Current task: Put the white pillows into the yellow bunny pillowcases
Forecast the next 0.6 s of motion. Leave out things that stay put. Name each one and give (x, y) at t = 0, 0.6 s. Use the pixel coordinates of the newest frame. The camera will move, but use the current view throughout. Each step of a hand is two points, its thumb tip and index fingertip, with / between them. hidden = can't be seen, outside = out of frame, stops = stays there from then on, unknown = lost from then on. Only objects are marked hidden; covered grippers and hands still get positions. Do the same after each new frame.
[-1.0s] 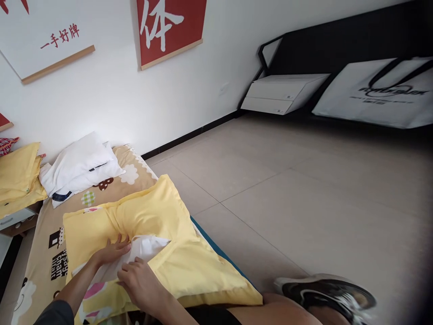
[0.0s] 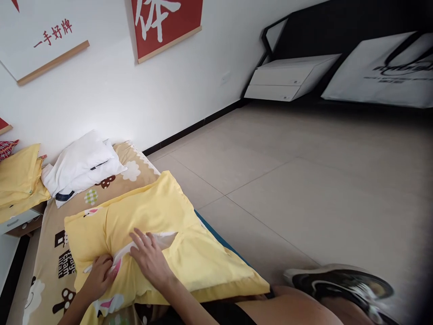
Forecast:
left hand: (116, 267)/(117, 272) (93, 262)/(94, 265)
right hand: (135, 250)/(133, 251) (144, 243)/(141, 245)

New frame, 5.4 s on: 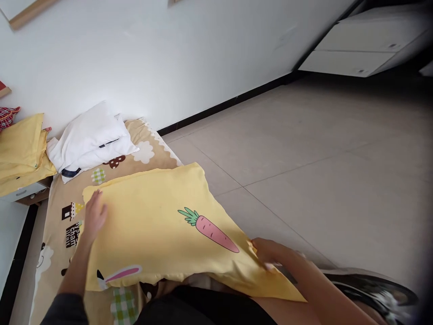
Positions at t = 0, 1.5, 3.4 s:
pillow in yellow bunny pillowcase: (166, 230) (156, 228) (156, 228)
left hand: (104, 205)/(103, 194) (97, 198)/(93, 194) (97, 201)/(96, 196)

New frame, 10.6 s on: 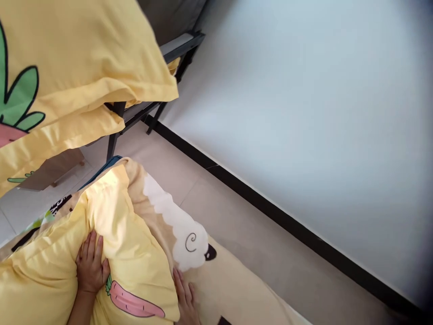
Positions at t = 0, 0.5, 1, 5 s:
pillow in yellow bunny pillowcase: (71, 275) (80, 260) (76, 265) hidden
left hand: (103, 252)/(100, 235) (104, 243)/(99, 225) (105, 235)/(98, 215) unknown
right hand: (159, 303)/(162, 278) (157, 291)/(159, 264) (159, 281)/(162, 257) unknown

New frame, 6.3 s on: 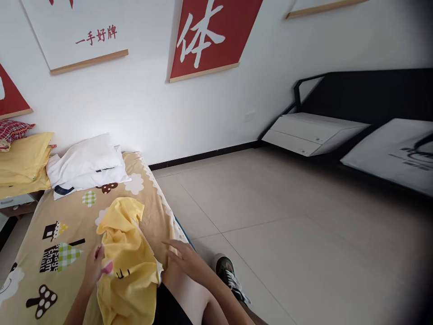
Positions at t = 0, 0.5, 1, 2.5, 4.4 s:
empty yellow bunny pillowcase: (129, 264) (110, 272) (137, 269) (105, 240) (110, 251)
left hand: (105, 247)/(104, 258) (82, 225)/(84, 232) (124, 236)/(123, 222) outside unknown
right hand: (167, 248)/(159, 242) (124, 235)/(114, 237) (133, 211)/(133, 218) (143, 172)/(149, 179) (156, 163)/(162, 174)

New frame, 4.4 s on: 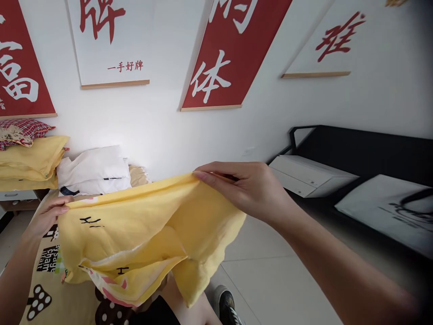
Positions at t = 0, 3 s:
empty yellow bunny pillowcase: (145, 239) (114, 221)
right hand: (195, 172)/(194, 183) (156, 194)/(157, 198)

